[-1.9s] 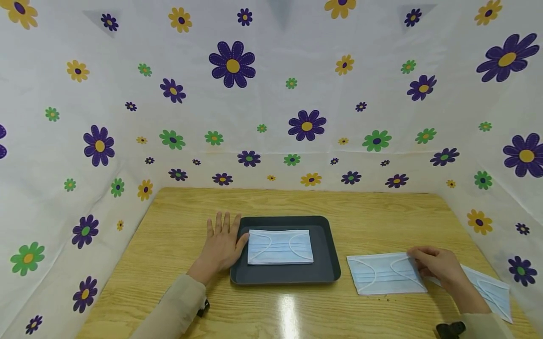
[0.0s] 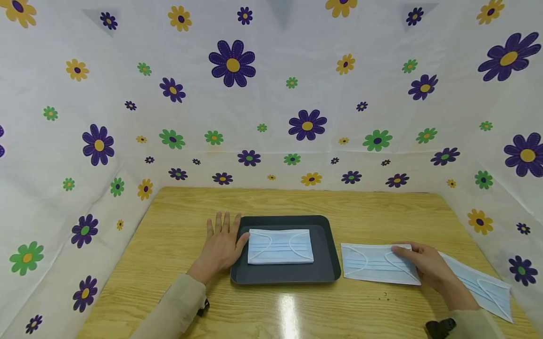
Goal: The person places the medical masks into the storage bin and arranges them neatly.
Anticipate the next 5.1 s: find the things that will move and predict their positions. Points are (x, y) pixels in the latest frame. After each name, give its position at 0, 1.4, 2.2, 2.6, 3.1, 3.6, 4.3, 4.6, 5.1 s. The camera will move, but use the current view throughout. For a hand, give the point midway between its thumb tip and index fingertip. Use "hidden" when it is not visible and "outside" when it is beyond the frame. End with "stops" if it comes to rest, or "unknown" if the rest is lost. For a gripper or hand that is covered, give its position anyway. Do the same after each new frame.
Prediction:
light blue medical mask: (380, 264) (367, 238) (319, 233) (300, 237) (286, 241) (279, 242) stops
right hand: (388, 243) (377, 222) (332, 217) (314, 220) (300, 224) (294, 226) stops

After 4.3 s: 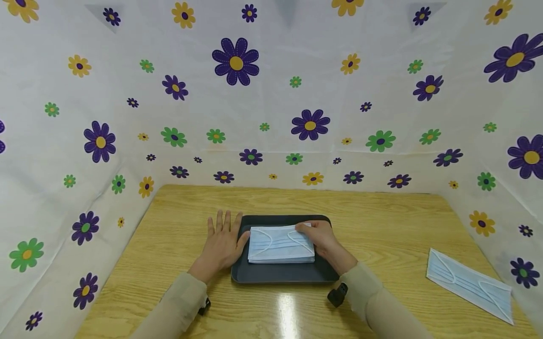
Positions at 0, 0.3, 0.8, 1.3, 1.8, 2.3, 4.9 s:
right hand: (296, 227) (297, 227) (297, 225) (305, 221) (307, 220) (319, 218) (461, 254)

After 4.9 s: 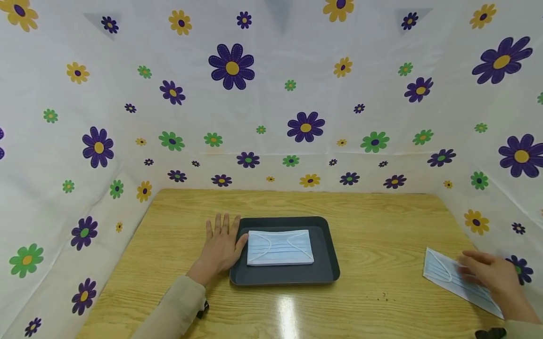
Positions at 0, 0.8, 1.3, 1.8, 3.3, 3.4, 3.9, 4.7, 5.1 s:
light blue medical mask: (462, 282) (459, 281) hidden hidden (396, 248) (392, 246) (372, 238) (321, 236) (302, 238)
right hand: (457, 253) (450, 262) unknown

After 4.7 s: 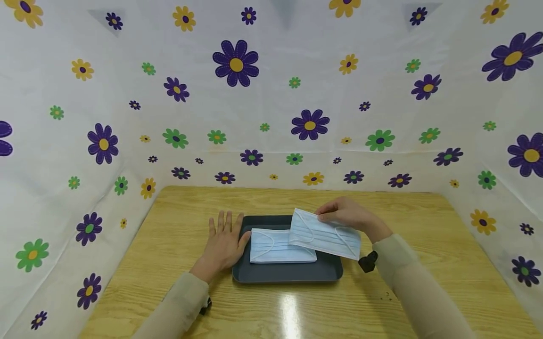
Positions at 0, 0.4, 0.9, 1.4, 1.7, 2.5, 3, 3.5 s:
light blue medical mask: (325, 234) (306, 237) (291, 240) (285, 244) stops
right hand: (317, 215) (298, 218) (282, 222) stops

